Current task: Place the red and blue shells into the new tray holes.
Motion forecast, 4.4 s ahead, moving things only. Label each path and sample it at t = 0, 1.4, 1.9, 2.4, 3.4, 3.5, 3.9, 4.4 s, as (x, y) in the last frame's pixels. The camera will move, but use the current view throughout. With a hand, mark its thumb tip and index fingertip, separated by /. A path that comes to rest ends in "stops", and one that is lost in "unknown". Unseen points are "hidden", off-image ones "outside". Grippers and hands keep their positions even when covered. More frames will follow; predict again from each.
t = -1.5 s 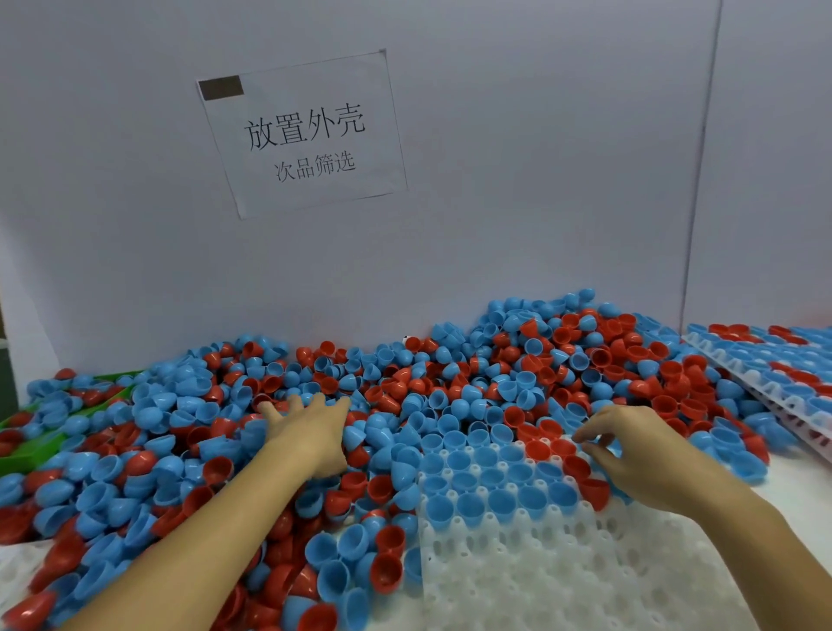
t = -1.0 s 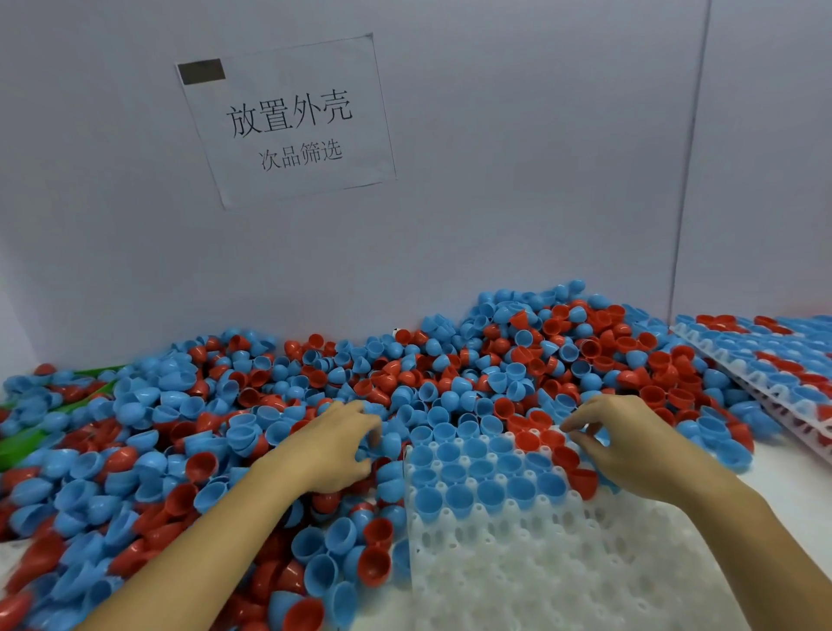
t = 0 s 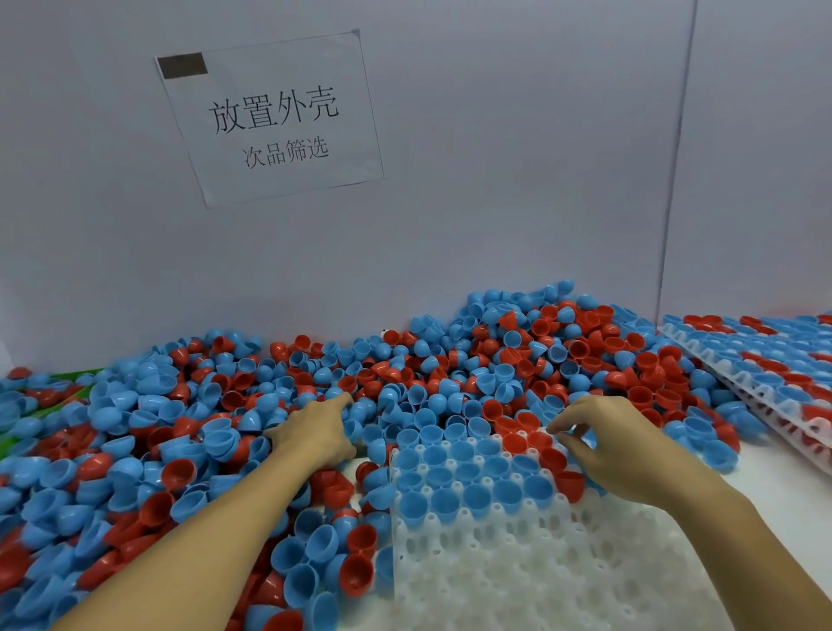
handful of red and blue shells: hidden (309, 390) (341, 458) (363, 469) (364, 472) (366, 473) (371, 482) (353, 469)
red hinged shell: hidden hidden (345, 436) (385, 448) (392, 443) (395, 444) (408, 456) (458, 410)
left hand: (354, 448)/(349, 401) (330, 360)/(329, 367) (354, 425)/(366, 428) (388, 439)/(403, 439) (384, 433)/(397, 431) (386, 432)/(397, 433) (394, 441)/(404, 437) (376, 432)/(383, 426)
right hand: (557, 433)/(538, 423) (555, 436)/(534, 426) (538, 375)/(512, 371) (402, 450)/(393, 450) (404, 434)/(395, 470) (406, 436)/(399, 466) (418, 456)/(403, 439) (465, 414)/(450, 402)

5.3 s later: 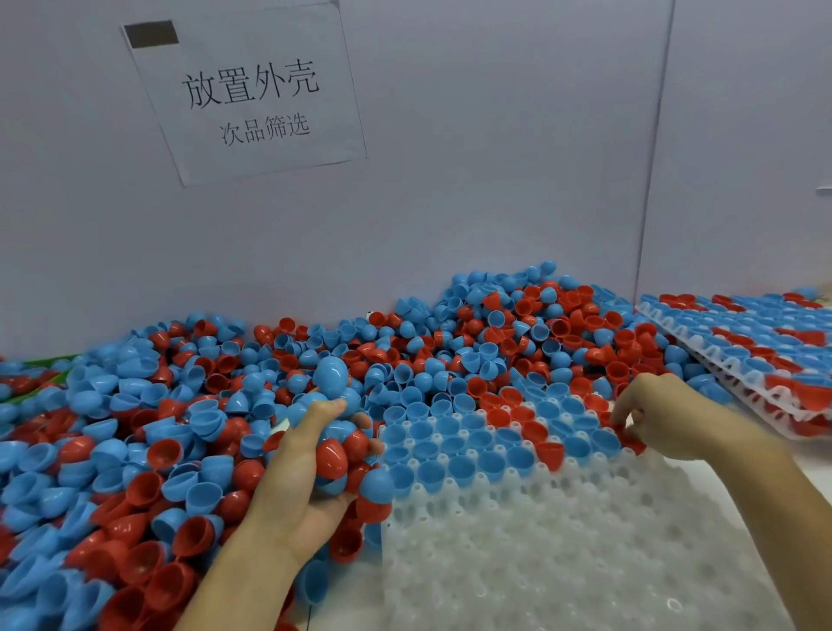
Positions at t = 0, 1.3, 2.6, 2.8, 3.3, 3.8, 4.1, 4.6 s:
handful of red and blue shells: (341, 449) (358, 438) (336, 435) (336, 434) (347, 442) (343, 433) stops
red hinged shell: (625, 432) (608, 430) stops
blue hinged shell: hidden (392, 399) (373, 414) (374, 413) (392, 437) (387, 418) (372, 408) (378, 397)
left hand: (357, 404)/(365, 400) (396, 427)/(397, 389) (364, 402)/(359, 396) (365, 405)/(364, 395) (386, 424)/(392, 393) (376, 410)/(372, 396) (363, 403)/(358, 386) (379, 417)/(361, 382)
right hand: (633, 428)/(603, 423) (386, 399)/(377, 387) (395, 402)/(380, 399) (397, 400)/(383, 401) (386, 404)/(376, 408) (395, 397)/(382, 397) (378, 426)/(376, 427) (398, 405)/(391, 403)

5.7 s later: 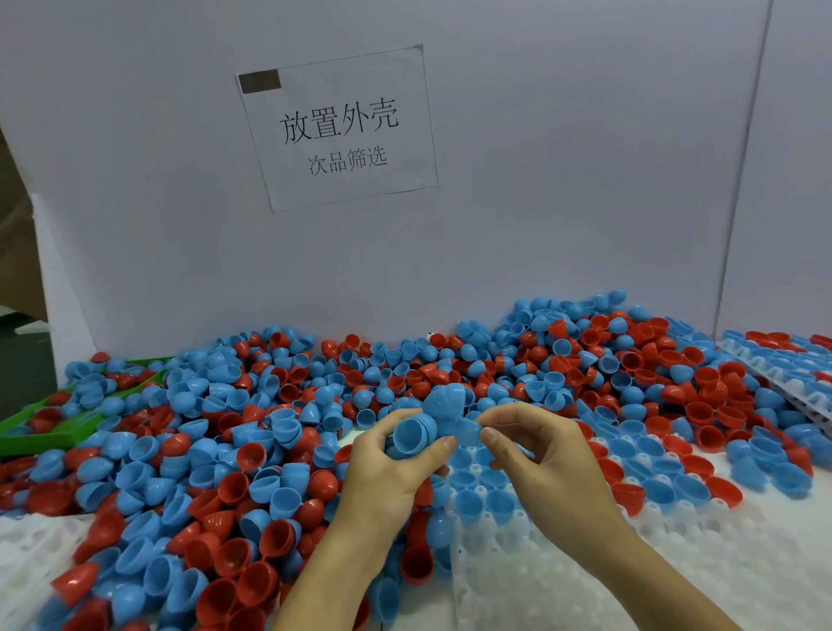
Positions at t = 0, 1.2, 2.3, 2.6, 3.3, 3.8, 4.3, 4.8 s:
blue hinged shell: (455, 416) (462, 419) (476, 461) (480, 555) stops
blue hinged shell: hidden (422, 394) (427, 398) (423, 399) (430, 401) (447, 405) (486, 439) (517, 557)
left hand: (455, 441)/(445, 427) (433, 425)/(426, 418) (441, 429)/(429, 415) (438, 427)/(426, 416) (441, 431)/(431, 418) (456, 434)/(456, 420) (454, 433)/(451, 415) (434, 425)/(435, 414)
right hand: (478, 432)/(471, 428) (486, 432)/(479, 434) (466, 456)/(473, 471) (471, 544)/(470, 531) (464, 530)/(460, 536) (469, 439)/(458, 402) (486, 438)/(480, 427) (518, 549)/(514, 537)

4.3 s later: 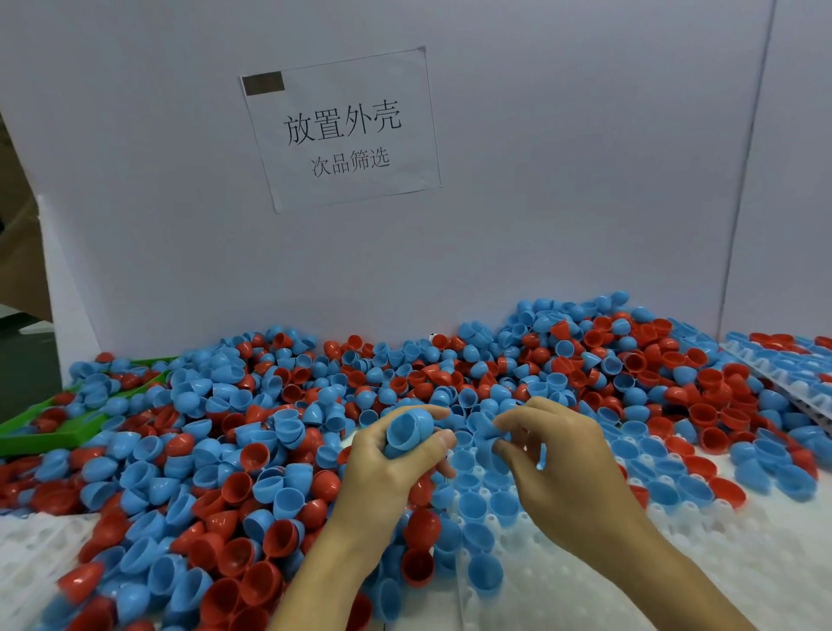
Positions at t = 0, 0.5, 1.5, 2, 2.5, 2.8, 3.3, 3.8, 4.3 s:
handful of red and blue shells: (413, 446) (404, 447) (427, 448) (440, 475) (437, 471) (413, 467) (402, 468) stops
blue hinged shell: (489, 440) (520, 559) (516, 552) stops
blue hinged shell: hidden hidden hidden (471, 464) (480, 446) (503, 454) (512, 438) (537, 322) (175, 321)
left hand: (458, 434)/(454, 416) (438, 426)/(438, 415) (456, 434)/(449, 449) (492, 474)/(468, 472) (477, 455)/(484, 428) (418, 417)/(428, 407) (404, 417)/(412, 407) stops
right hand: (489, 440)/(483, 428) (521, 550)/(517, 538) (461, 456)/(453, 430) (472, 453)/(468, 431) (485, 442)/(478, 420) (497, 447)/(490, 447) (512, 440)/(493, 419) (531, 316)/(526, 293) (308, 331)/(330, 276)

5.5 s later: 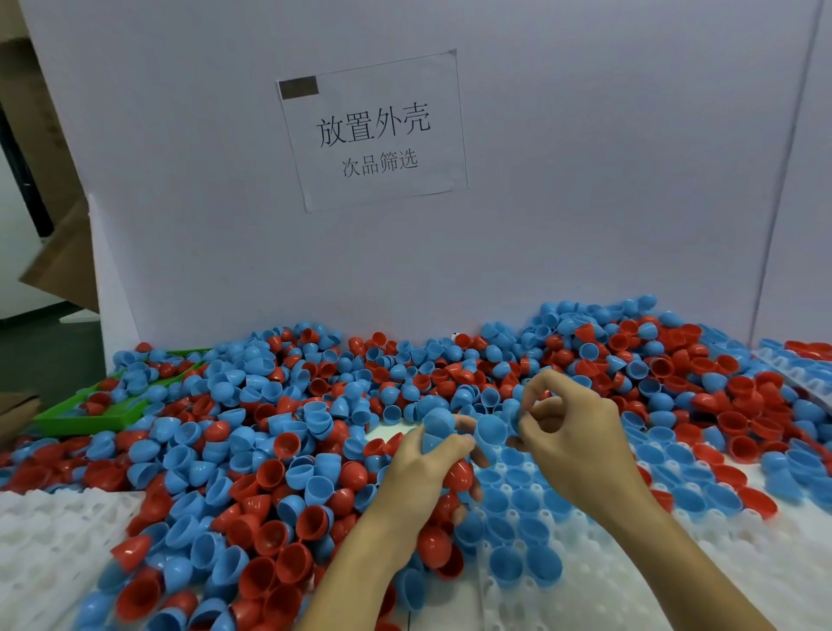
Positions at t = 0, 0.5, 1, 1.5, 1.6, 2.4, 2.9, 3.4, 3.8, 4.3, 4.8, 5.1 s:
handful of red and blue shells: (450, 481) (448, 482) (447, 483) (446, 490) (448, 492) (467, 500) (474, 496) (466, 503) (472, 513) (446, 492) (438, 481) (436, 469)
blue hinged shell: (501, 422) (488, 438) (492, 438) (574, 545) (577, 552) stops
blue hinged shell: hidden hidden hidden hidden hidden (484, 469) (505, 432) (506, 432) (523, 434) (618, 552) stops
red hinged shell: hidden hidden hidden hidden hidden hidden hidden hidden hidden (444, 527) (450, 512) (462, 503)
red hinged shell: hidden hidden hidden hidden hidden hidden hidden hidden hidden (449, 465) (428, 447) (423, 447)
left hand: (476, 439)/(479, 428) (478, 434)/(473, 443) (475, 430)/(479, 444) (468, 432)/(472, 446) (470, 432)/(475, 455) (506, 479)/(501, 484) (503, 426)/(502, 464) (500, 423)/(514, 469) (511, 440)/(531, 472) (464, 418)/(484, 439) (449, 415)/(464, 429) (426, 399)/(445, 438)
right hand: (523, 416)/(520, 417) (510, 416)/(492, 433) (487, 429)/(494, 430) (568, 536)/(565, 535) (575, 545)/(564, 540) (492, 456)/(488, 442) (522, 428)/(515, 418) (514, 438)/(512, 439) (518, 432)/(521, 437) (616, 548)/(598, 541) (557, 491)/(544, 476) (439, 540)/(451, 492)

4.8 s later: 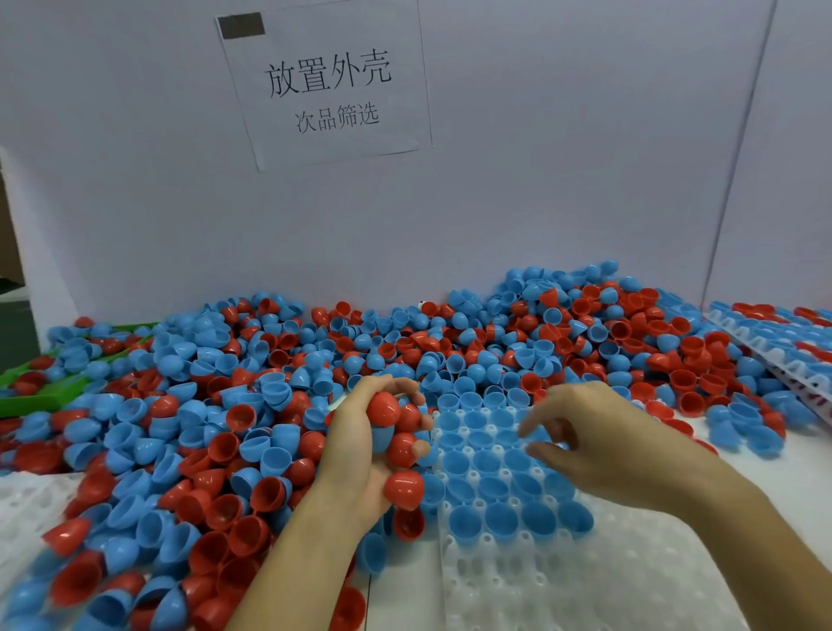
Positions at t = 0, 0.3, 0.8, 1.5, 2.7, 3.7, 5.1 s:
handful of red and blue shells: (397, 445) (395, 434) (394, 425) (431, 440) (434, 439) (431, 422) (423, 423)
red hinged shell: (404, 474) (417, 464) (447, 408) (467, 425) (606, 507) stops
red hinged shell: (386, 411) (382, 412) (394, 420) (433, 437) (443, 429) (479, 412) (508, 402)
left hand: (408, 378)/(424, 392) (386, 364)/(405, 402) (405, 389)/(408, 395) (463, 396)/(475, 414) (440, 420)/(452, 397) (431, 413)/(454, 391) (453, 393)/(472, 402)
right hand: (516, 450)/(504, 436) (396, 502)/(408, 455) (459, 433)/(431, 400) (467, 427)/(453, 411) (513, 416)/(503, 403) (489, 399)/(482, 415) (508, 406)/(495, 393)

